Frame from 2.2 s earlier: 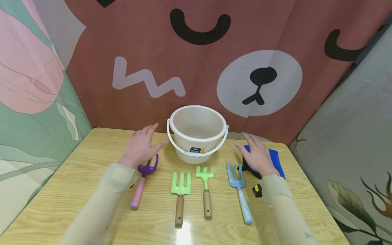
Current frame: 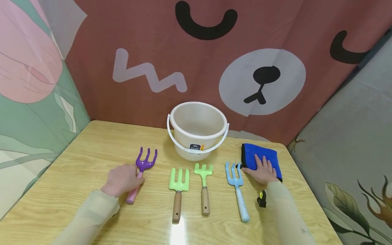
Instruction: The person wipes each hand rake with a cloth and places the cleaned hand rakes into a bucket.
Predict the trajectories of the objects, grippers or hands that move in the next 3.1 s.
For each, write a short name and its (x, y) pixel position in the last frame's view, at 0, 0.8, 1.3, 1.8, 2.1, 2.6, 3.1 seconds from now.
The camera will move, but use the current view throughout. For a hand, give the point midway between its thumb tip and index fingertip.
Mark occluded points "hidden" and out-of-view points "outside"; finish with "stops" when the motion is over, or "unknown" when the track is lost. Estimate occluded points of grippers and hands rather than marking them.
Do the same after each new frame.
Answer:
purple hand rake with pink handle: (141, 173) (133, 149) (135, 136) (144, 130) (149, 128) (160, 129) (178, 131)
blue cloth with black trim: (262, 159) (260, 156) (260, 154) (263, 148) (266, 140) (263, 121) (245, 112)
left hand: (139, 181) (129, 157) (131, 144) (140, 139) (144, 137) (156, 138) (172, 140)
right hand: (252, 162) (254, 160) (260, 160) (272, 153) (277, 139) (274, 122) (258, 117)

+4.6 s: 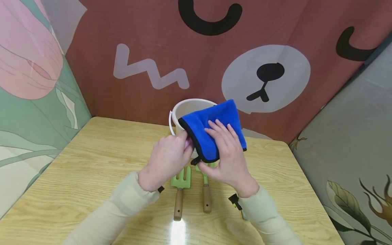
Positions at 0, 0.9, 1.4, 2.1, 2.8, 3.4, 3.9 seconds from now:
purple hand rake with pink handle: (187, 143) (194, 139) stops
left hand: (191, 144) (196, 144) (195, 144) (193, 150) (196, 145) (197, 147) (200, 142)
right hand: (202, 146) (211, 134) (214, 134) (208, 142) (210, 134) (212, 135) (211, 138)

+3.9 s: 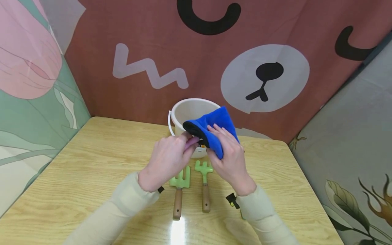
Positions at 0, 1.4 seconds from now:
blue cloth with black trim: (213, 128) (272, 113)
right hand: (210, 137) (271, 119)

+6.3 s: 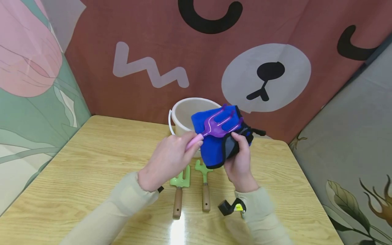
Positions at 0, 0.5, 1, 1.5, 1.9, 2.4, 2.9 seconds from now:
purple hand rake with pink handle: (204, 135) (204, 132) (203, 129) (198, 127) (192, 117) (187, 104) (185, 95)
blue cloth with black trim: (220, 138) (213, 138) (224, 137) (242, 126) (249, 125) (257, 125) (258, 126)
left hand: (200, 145) (201, 142) (198, 140) (193, 136) (185, 126) (177, 112) (177, 102)
right hand: (233, 126) (223, 130) (234, 124) (251, 122) (260, 122) (267, 122) (269, 123)

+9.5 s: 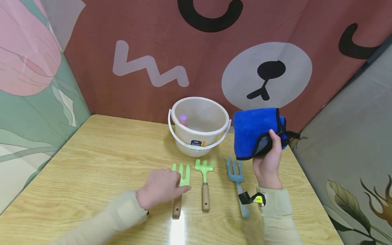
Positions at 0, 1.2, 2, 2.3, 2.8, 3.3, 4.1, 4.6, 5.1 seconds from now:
blue cloth with black trim: (259, 132) (259, 132) (258, 132) (257, 133) (257, 132) (258, 130) (256, 125) (247, 118) (223, 123)
wide green hand fork with wooden handle: (179, 186) (176, 186) (169, 172) (169, 169) (172, 165) (177, 155) (185, 132) (190, 129) (196, 130)
left hand: (183, 190) (174, 194) (167, 177) (169, 174) (170, 170) (172, 161) (183, 139) (190, 135) (196, 135)
right hand: (273, 127) (272, 127) (271, 127) (272, 128) (270, 127) (270, 125) (267, 119) (251, 116) (217, 131)

